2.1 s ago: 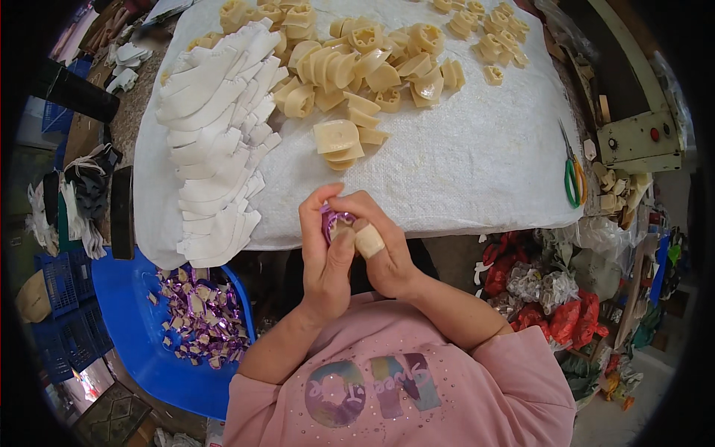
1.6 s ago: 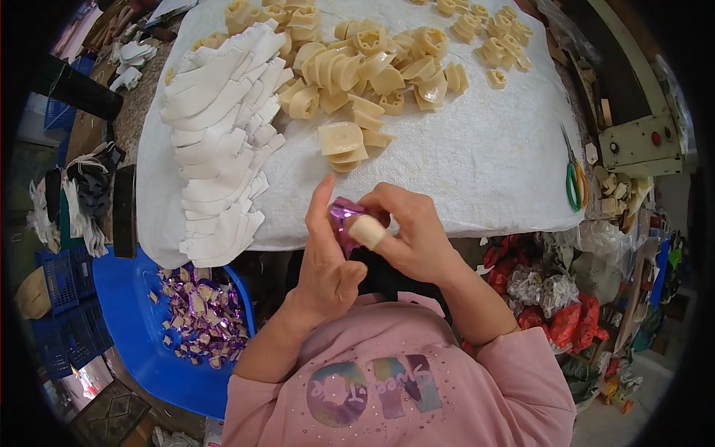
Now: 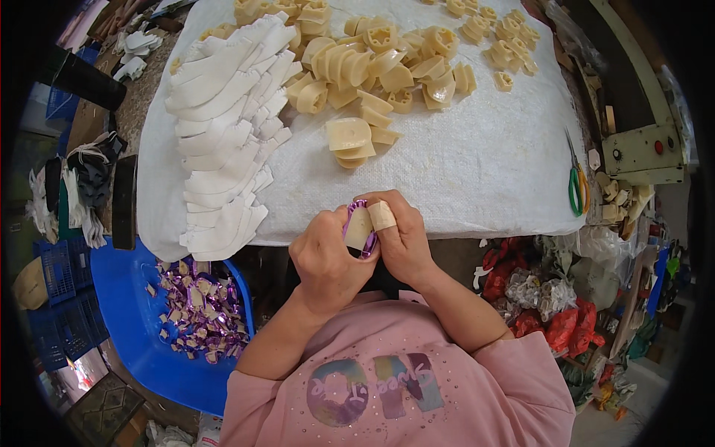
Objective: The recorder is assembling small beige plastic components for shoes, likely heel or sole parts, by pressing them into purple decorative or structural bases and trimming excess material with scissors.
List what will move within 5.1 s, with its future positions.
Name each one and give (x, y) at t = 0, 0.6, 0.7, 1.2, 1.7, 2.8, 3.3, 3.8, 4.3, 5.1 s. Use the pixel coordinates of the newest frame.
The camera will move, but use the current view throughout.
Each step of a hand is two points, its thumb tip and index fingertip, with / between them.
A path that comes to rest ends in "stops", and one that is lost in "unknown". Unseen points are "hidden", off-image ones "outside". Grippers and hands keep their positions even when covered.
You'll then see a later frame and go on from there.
purple-wrapped shoe heel: (360, 228) (334, 233) (312, 240) hidden hidden hidden hidden hidden hidden hidden
beige plastic heel: (374, 104) (374, 104) (374, 104) (374, 104) (374, 104) (374, 104) (420, 145) (429, 150) (441, 144) (343, 237)
beige plastic heel: (377, 117) (377, 117) (377, 117) (377, 117) (377, 117) (377, 117) (414, 148) (419, 151) stops
beige plastic heel: (384, 135) (384, 135) (384, 135) (384, 135) (384, 135) (384, 135) (415, 160) (415, 159) (415, 155) hidden
purple foil strip with white backing: hidden hidden hidden hidden (221, 248) (319, 183) (327, 179) (330, 179) (312, 193) (314, 192)
left hand: (372, 225)/(347, 213) (339, 242)/(346, 227) (307, 252)/(319, 235) (170, 299)/(149, 288) (288, 250)/(282, 232) (302, 194)/(335, 177) (318, 188)/(347, 176) (323, 184)/(351, 172) (309, 197)/(329, 170) (308, 201)/(337, 173)
right hand: (368, 210)/(357, 206) (340, 243)/(345, 217) (320, 253)/(321, 224) (270, 215)/(240, 194) (237, 216)/(223, 206) (393, 152)/(399, 125) (431, 163)/(430, 138) (434, 163)/(432, 136) (443, 165)/(442, 132) (356, 238)/(349, 214)

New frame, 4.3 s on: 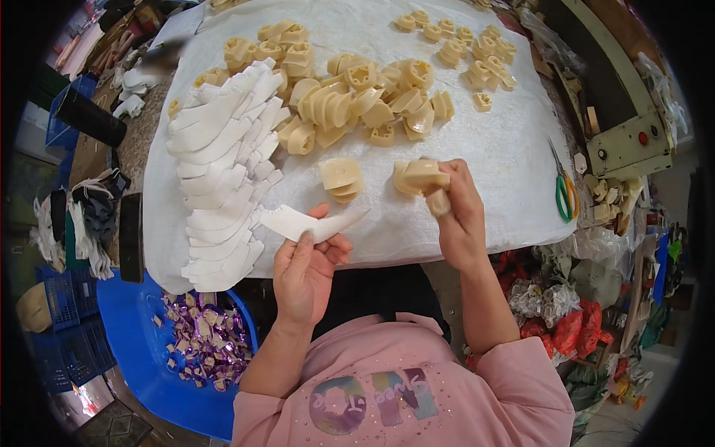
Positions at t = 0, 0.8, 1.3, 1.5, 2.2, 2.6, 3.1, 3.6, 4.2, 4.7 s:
beige plastic heel: (423, 175) (337, 267) (341, 267) (344, 266) (340, 245) (348, 241) (348, 266) (314, 247) (362, 265) (361, 274)
purple foil strip with white backing: (309, 227) (311, 226) (314, 247) (316, 253) (322, 248) (336, 252) (333, 237) (330, 222) (367, 255) (351, 273)
left hand: (307, 231)/(324, 205) (306, 235)/(331, 208) (310, 262)/(336, 229) (315, 266)/(337, 235) (310, 253)/(320, 238) (328, 259)/(335, 240) (352, 263)/(343, 263) (317, 263)/(315, 260) (354, 278)/(354, 277) (352, 280)/(347, 286)
right hand: (428, 193)/(425, 163) (351, 267)/(342, 246) (359, 256)/(358, 250) (361, 256)/(358, 249) (367, 257)/(355, 250) (368, 252)/(356, 245) (358, 278)/(351, 270) (354, 278)/(355, 255) (395, 258)/(371, 251) (379, 272)/(360, 240)

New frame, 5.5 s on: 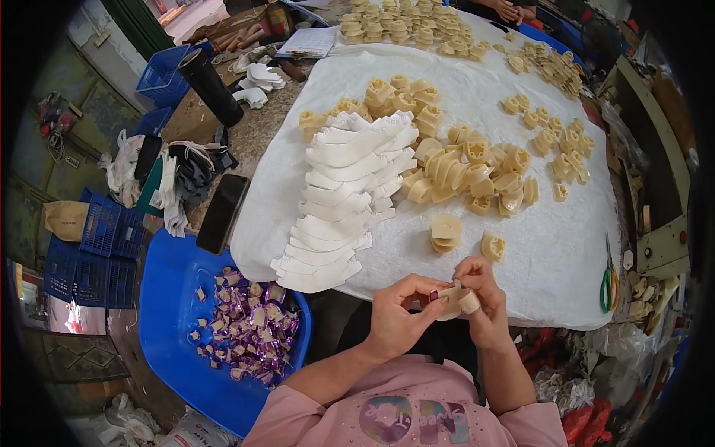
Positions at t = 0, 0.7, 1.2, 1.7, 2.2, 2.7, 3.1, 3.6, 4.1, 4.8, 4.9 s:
beige plastic heel: (449, 302) (446, 305) (443, 318) (446, 327) (437, 320) (431, 303) (425, 303) (421, 306) (427, 311) (428, 302) (424, 299)
purple foil strip with white backing: (438, 295) (450, 310) (434, 310) (438, 326) (429, 312) (429, 299) (435, 304) (417, 317) (425, 324) (435, 306) (429, 300)
left hand: (439, 302)/(440, 293) (438, 313)/(440, 309) (435, 315)/(447, 275) (438, 323)/(445, 273) (425, 309)/(433, 280) (445, 337)/(420, 261) (439, 320)/(428, 278) (428, 318)/(430, 284) (433, 317)/(434, 286) (442, 301)/(422, 288) (434, 295)/(418, 285)
right hand: (457, 300)/(451, 285) (456, 309)/(449, 282) (430, 331)/(437, 295) (443, 307)/(432, 308) (438, 320)/(423, 295) (432, 309)/(439, 285) (435, 309)/(434, 293) (449, 295)/(432, 290) (438, 293)/(438, 291) (448, 287)/(428, 283) (435, 287)/(424, 282)

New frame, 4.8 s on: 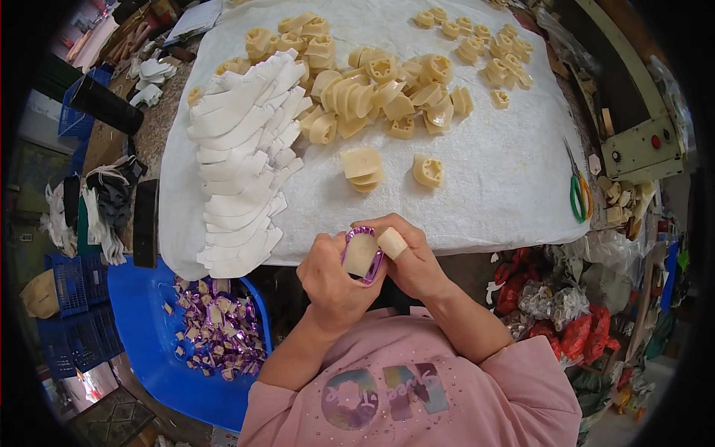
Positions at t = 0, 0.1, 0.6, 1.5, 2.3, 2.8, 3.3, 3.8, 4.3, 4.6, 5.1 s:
beige plastic heel: (361, 254) (358, 250) (344, 248) hidden hidden hidden hidden hidden hidden hidden hidden
beige plastic heel: (428, 171) (428, 171) (428, 171) (428, 171) (428, 171) (428, 171) (428, 171) (428, 171) (428, 171) (421, 170) (471, 170)
purple foil strip with white backing: (371, 256) (365, 250) (345, 245) hidden hidden hidden hidden hidden hidden hidden hidden
purple foil strip with white backing: hidden hidden hidden (233, 268) (222, 262) (214, 261) (245, 250) (380, 197) (352, 223) (417, 204) (431, 196)
left hand: (380, 247)/(347, 241) (371, 243)/(343, 238) (349, 261)/(350, 249) (196, 320)/(181, 310) (227, 276)/(210, 263) (222, 279)/(205, 267) (223, 251)/(218, 242) (224, 261)/(209, 246) (350, 230)/(363, 211) (410, 211)/(420, 188) (430, 208)/(437, 175)
right hand: (379, 231)/(356, 232) (367, 234)/(355, 230) (354, 265)/(345, 235) (266, 271)/(255, 263) (247, 276)/(246, 266) (235, 277)/(233, 268) (265, 248)/(255, 239) (406, 201)/(406, 187) (427, 217)/(430, 180) (439, 189)/(429, 169) (474, 173)/(471, 152)

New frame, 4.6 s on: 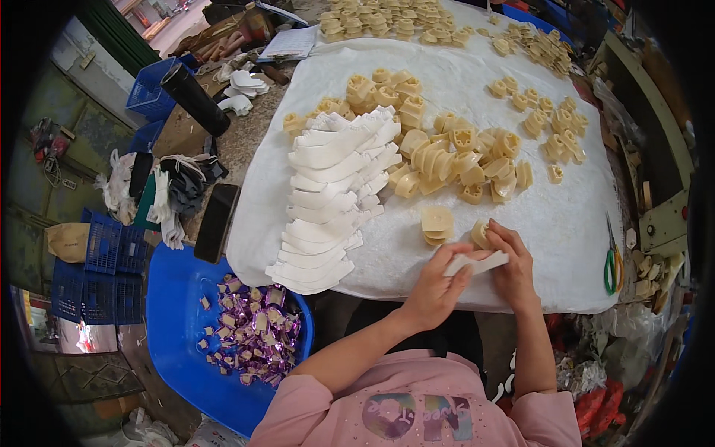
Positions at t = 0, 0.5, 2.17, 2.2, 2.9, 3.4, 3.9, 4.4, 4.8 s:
beige plastic heel: (481, 234) (522, 239) (430, 290) (432, 286) (432, 281) (436, 304) (428, 311) (402, 282) (428, 305)
purple foil strip with white backing: (476, 263) (488, 257) (406, 284) (408, 280) (428, 291) (426, 303) (424, 304) (423, 263) (440, 291)
left hand: (469, 268)/(480, 249) (485, 268)/(496, 241) (401, 287)/(417, 265) (400, 285)/(413, 264) (417, 295)/(422, 274) (427, 307)/(428, 296) (431, 302)/(421, 301) (397, 295)/(399, 294) (416, 312)/(418, 311)
right hand: (494, 252)/(489, 233) (525, 242)/(526, 223) (438, 293)/(441, 282) (439, 294)/(442, 282) (447, 295)/(442, 289) (438, 312)/(440, 302) (430, 321)/(426, 313) (423, 312)/(432, 294) (459, 294)/(444, 289)

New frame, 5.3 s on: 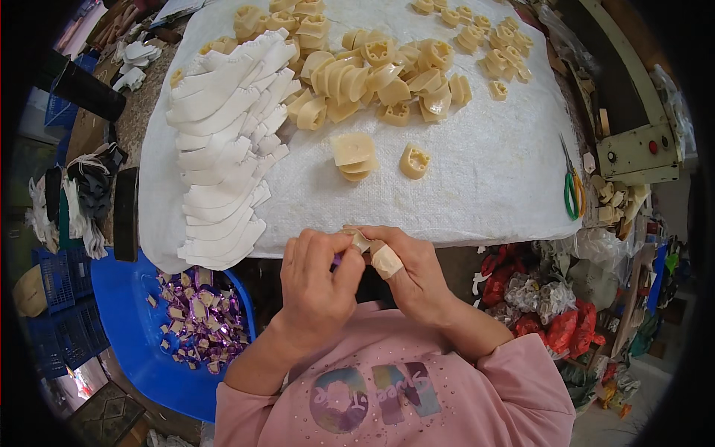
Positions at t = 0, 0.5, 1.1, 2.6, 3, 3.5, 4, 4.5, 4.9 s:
beige plastic heel: (359, 242) (365, 263) (365, 238) (382, 265) (358, 254) (348, 248) (366, 237) (360, 252) (362, 252)
purple foil strip with white backing: (341, 256) (352, 265) (345, 237) (372, 259) (351, 251) (336, 237) (360, 235) (357, 268) (370, 268)
left hand: (348, 255)/(350, 255) (357, 269)/(350, 275) (359, 241)/(350, 231) (358, 268)/(358, 196) (358, 262)/(359, 213) (331, 239)/(325, 185) (379, 269)/(333, 198) (363, 259)/(361, 224) (375, 255)/(351, 234)
right hand: (374, 250)/(358, 235) (367, 261)/(356, 227) (372, 236)/(368, 221) (374, 243)/(360, 238) (376, 263)/(344, 241) (371, 244)/(335, 218) (364, 242)/(365, 221) (369, 231)/(369, 234) (377, 229)/(361, 230)

